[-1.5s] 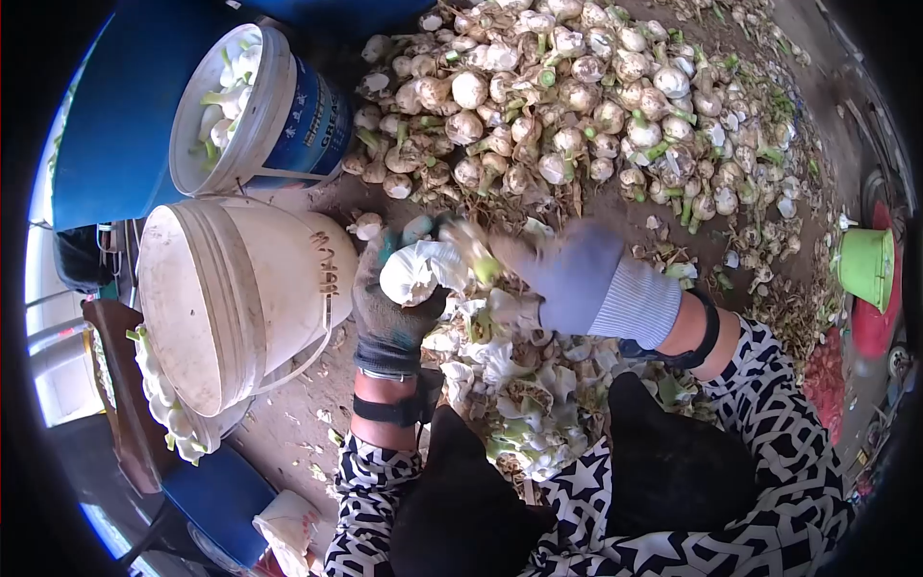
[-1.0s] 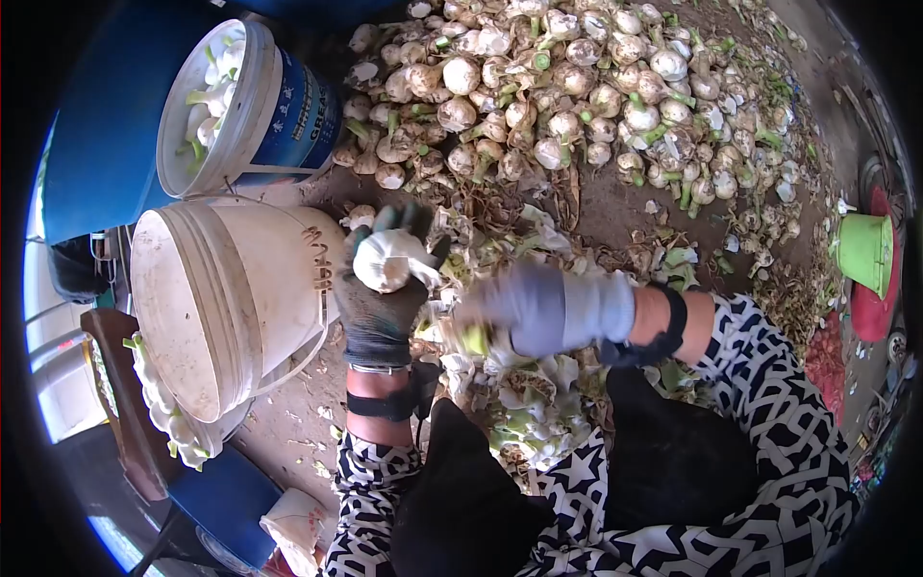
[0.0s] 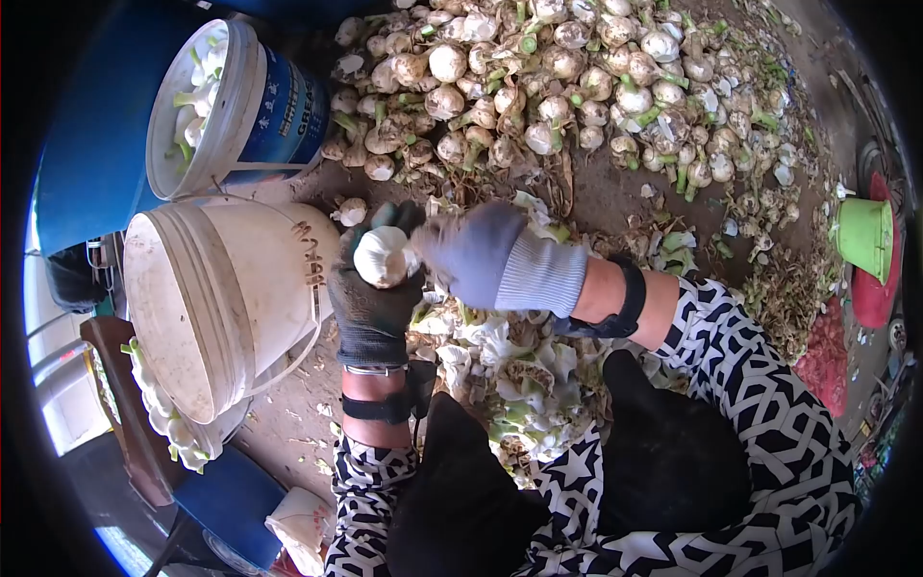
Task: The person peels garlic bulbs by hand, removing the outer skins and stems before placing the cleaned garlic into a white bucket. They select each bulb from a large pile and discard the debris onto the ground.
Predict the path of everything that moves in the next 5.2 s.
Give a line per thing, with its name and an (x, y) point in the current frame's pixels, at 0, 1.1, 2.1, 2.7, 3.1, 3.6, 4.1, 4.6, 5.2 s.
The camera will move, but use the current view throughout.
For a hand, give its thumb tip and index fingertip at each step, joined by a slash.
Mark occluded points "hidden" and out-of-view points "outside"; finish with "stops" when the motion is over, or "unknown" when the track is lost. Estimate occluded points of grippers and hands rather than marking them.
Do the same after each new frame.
small garlic bulb with green stem: (554, 111) (554, 111) (467, 213) (443, 243) (378, 217) (396, 208) hidden hidden hidden
white garlic bulb with green stem: (542, 137) (542, 137) (542, 137) (542, 137) (542, 137) (542, 137) (547, 135) (489, 182) (477, 241)
left hand: (389, 243)/(394, 214) (223, 255)/(150, 248) (477, 231)/(465, 190) (420, 216)/(440, 200) (343, 201)/(377, 170) (360, 197)/(391, 177) (261, 137)/(305, 111) (510, 203)/(473, 160) (491, 232)/(479, 197)
right hand: (438, 282)/(421, 266) (573, 147)/(559, 129) (526, 220)/(510, 220) (561, 213)/(540, 220) (535, 438)/(531, 398) (482, 340)/(477, 351) (548, 160)/(554, 136) (533, 174)/(533, 143) (519, 225)/(508, 235)

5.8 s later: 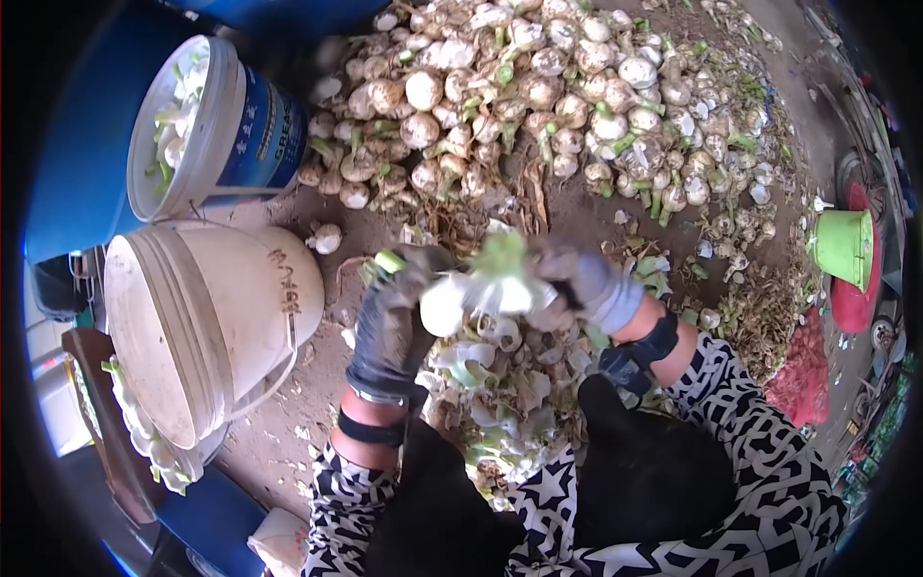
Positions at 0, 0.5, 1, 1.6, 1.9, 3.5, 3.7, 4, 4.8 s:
white garlic bulb with green stem: (443, 304) (364, 291) (376, 287) (361, 260) (196, 292) hidden hidden hidden hidden
garlic bulb with long green stem: (475, 180) (475, 180) (475, 180) (475, 180) (475, 180) (434, 284) (435, 283) (436, 302) (402, 301)
left hand: (413, 266)/(436, 257) (315, 243)/(342, 216) (317, 264)/(350, 219) (315, 258)/(331, 232) (159, 304)/(154, 264) (434, 276)/(436, 244) (456, 272)/(434, 235) (450, 302)/(442, 279) (374, 282)/(402, 248)
right hand: (529, 244)/(513, 264) (593, 420)/(576, 415) (479, 388)/(461, 378) (512, 351)/(485, 358) (511, 288)/(516, 274) (482, 289)/(476, 296) (482, 271)/(485, 282) (493, 277)/(513, 278) (488, 378)/(491, 363)

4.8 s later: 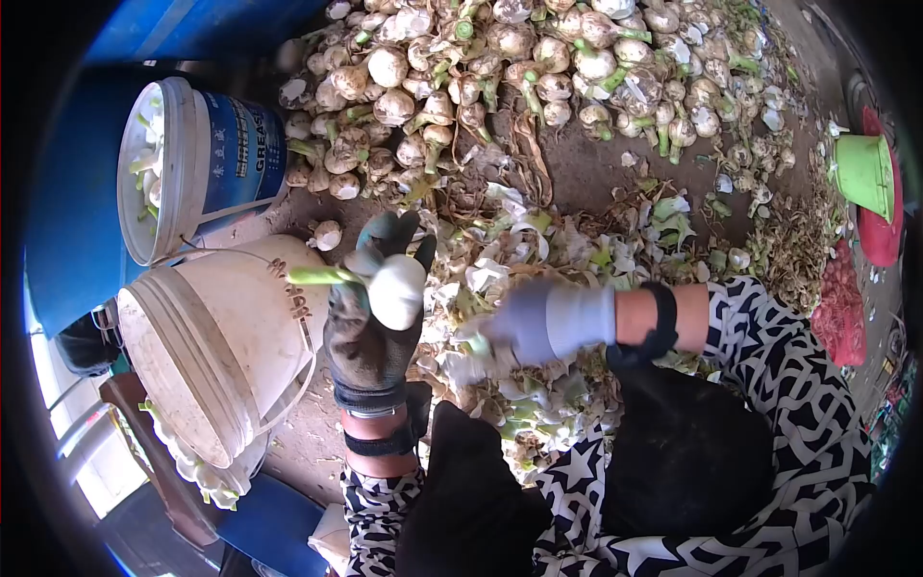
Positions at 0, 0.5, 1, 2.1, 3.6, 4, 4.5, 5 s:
garlic bulb with long green stem: (397, 290) (369, 246) (403, 245) (417, 277) (234, 234) hidden hidden hidden
garlic bulb with thick green stem: (437, 137) (437, 137) (437, 137) (437, 137) (437, 137) (437, 137) (409, 226) (422, 266)
left hand: (343, 284)/(368, 242) (345, 252)/(362, 223) (365, 244)/(359, 238) (407, 267)/(399, 265) (188, 269)/(215, 222) (327, 243)/(332, 215) (413, 244)/(362, 209) (422, 257)/(411, 231)
right hand: (500, 357)/(503, 340) (436, 263)/(432, 244) (435, 265)/(439, 253) (450, 264)/(444, 248) (533, 319)/(531, 311) (437, 165)/(428, 148) (391, 215)/(395, 209) (421, 252)/(426, 262)

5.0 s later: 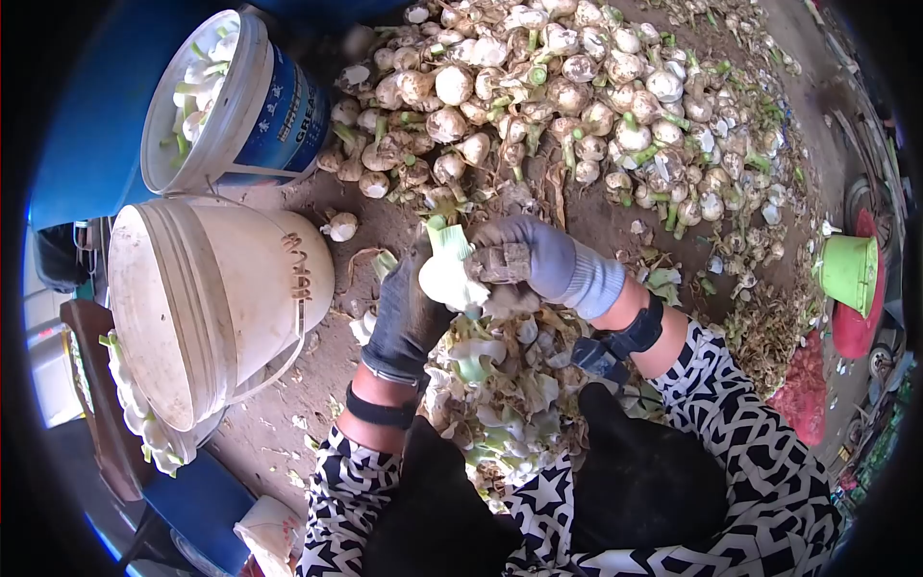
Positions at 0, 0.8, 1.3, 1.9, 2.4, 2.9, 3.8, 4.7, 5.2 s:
garlic bulb with thick green stem: (444, 278) (381, 247) hidden hidden hidden hidden hidden hidden hidden
garlic bulb with short stem: (448, 167) (448, 167) (450, 167) (451, 224) (458, 264) (437, 257) (244, 126) hidden hidden
small garlic bulb with long stem: (512, 153) (512, 153) (512, 153) (512, 153) (512, 153) (512, 153) (512, 153) (477, 232) (469, 241)
left hand: (458, 269)/(452, 242) (345, 227)/(376, 206) (287, 164)/(320, 143) (479, 252)/(429, 190) (451, 234)/(452, 217) (409, 219)/(436, 216) (210, 139)/(261, 103) (518, 249)/(480, 198) (487, 255)/(472, 220)
right hand: (475, 262)/(473, 273) (506, 385)/(497, 385) (457, 191)/(471, 170) (470, 206)/(461, 202) (499, 269)/(488, 280) (534, 223)/(516, 262) (475, 332)/(480, 310) (509, 222)/(497, 210) (520, 249)/(510, 255)

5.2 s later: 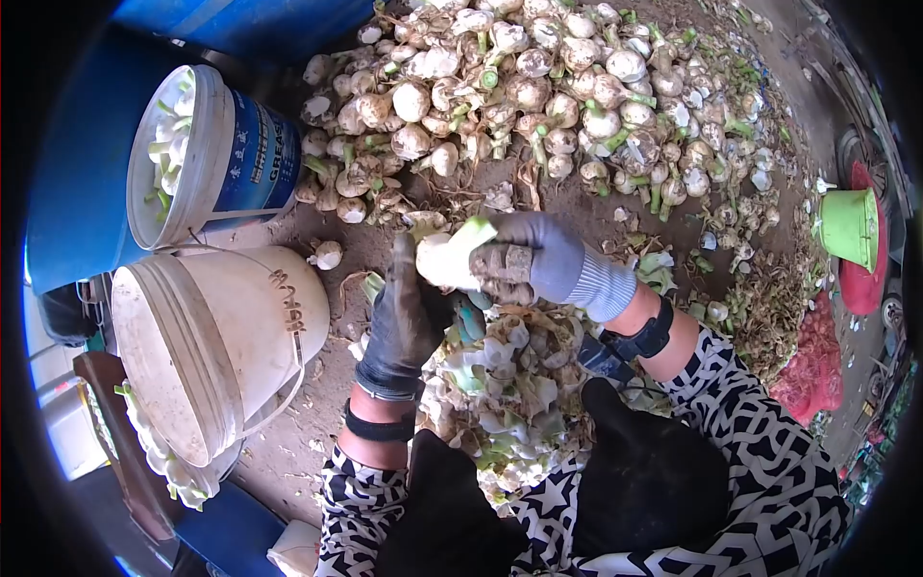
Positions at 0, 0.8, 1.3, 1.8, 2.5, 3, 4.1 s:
small garlic bulb with long stem: (440, 258) (393, 286) hidden hidden hidden hidden hidden
garlic bulb with green stem: (594, 173) (594, 173) (594, 173) (468, 243) (447, 286) (431, 290) (208, 196)
left hand: (450, 274)/(433, 240) (379, 255)/(407, 219) (172, 211)/(220, 159) (497, 273)/(465, 210) (450, 265)/(440, 239) (435, 272)/(437, 251) (184, 203)/(223, 150)
right hand: (479, 265)/(471, 271) (521, 338)/(517, 347) (585, 251)/(597, 230) (519, 232)/(508, 222) (491, 287)/(485, 294) (513, 251)/(506, 270) (531, 343)/(513, 334)

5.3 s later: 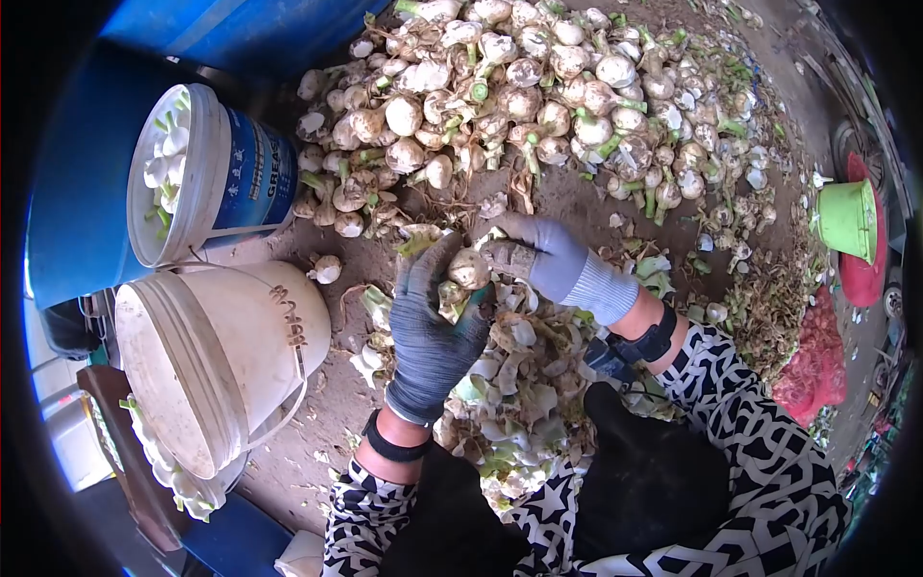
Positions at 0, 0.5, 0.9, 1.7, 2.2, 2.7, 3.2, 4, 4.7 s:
small round garlic bulb: (467, 268) (440, 285) (433, 293) (390, 280) hidden hidden hidden hidden hidden
tapered garlic bulb with green stem: (438, 170) (438, 170) (438, 170) (438, 170) (435, 166) (415, 249) (413, 271) (367, 304) (372, 292)
left hand: (487, 289)/(453, 240) (418, 267)/(441, 254) (404, 273)/(426, 252) (358, 261)/(382, 235) (287, 244)/(315, 223) (443, 268)/(394, 233) (404, 269)/(407, 240) (337, 268)/(367, 266) (345, 265)/(380, 247)
right hand: (485, 257)/(475, 234) (477, 292)/(462, 283) (460, 310)/(440, 306) (428, 322)/(426, 315) (453, 197)/(444, 168) (427, 255)/(423, 221) (448, 257)/(457, 265) (496, 286)/(497, 314) (450, 342)/(434, 338)

